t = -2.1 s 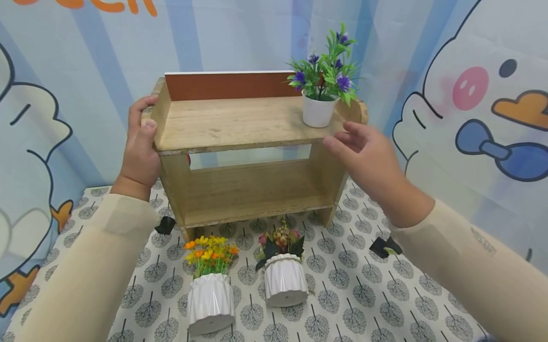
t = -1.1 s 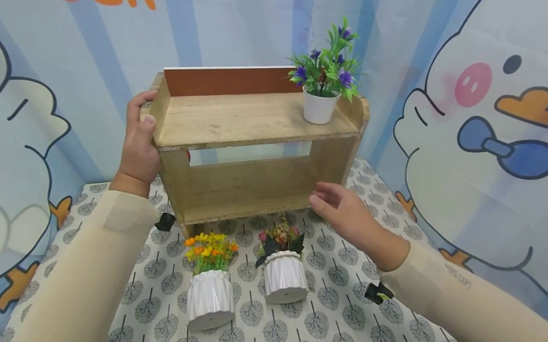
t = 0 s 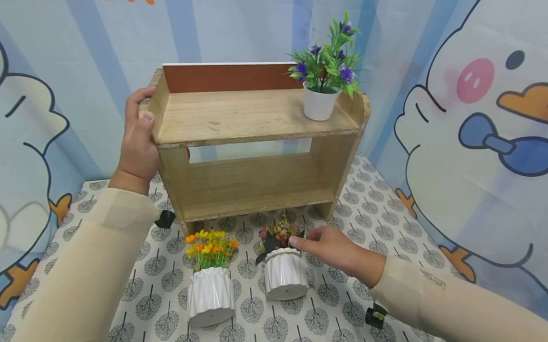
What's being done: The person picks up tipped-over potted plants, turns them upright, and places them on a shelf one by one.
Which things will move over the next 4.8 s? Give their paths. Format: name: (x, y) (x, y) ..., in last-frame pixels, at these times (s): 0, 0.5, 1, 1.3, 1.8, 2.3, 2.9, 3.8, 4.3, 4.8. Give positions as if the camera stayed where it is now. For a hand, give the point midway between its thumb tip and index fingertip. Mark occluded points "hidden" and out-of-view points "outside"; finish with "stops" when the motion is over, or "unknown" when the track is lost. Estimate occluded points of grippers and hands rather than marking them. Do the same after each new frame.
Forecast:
pink rose plant in ribbed white pot: (283, 257) (283, 257) (283, 258) (283, 258) (283, 258) (283, 258) (284, 259) (286, 254) (289, 245) (291, 240)
right hand: (295, 238) (295, 248) (288, 254) (286, 257) (282, 257) (282, 256) (282, 259) (282, 249) (284, 243) (284, 244)

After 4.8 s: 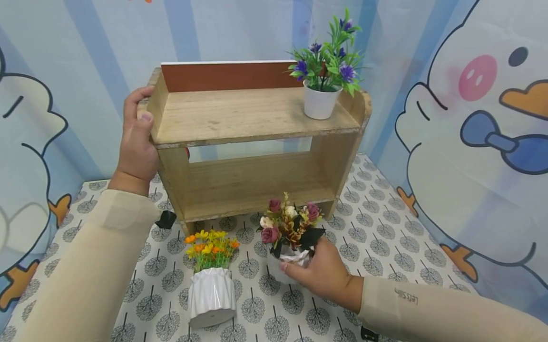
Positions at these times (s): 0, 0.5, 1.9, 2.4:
pink rose plant in ribbed white pot: (292, 240) (293, 237) (292, 198) (294, 169)
right hand: (285, 244) (284, 241) (287, 200) (289, 175)

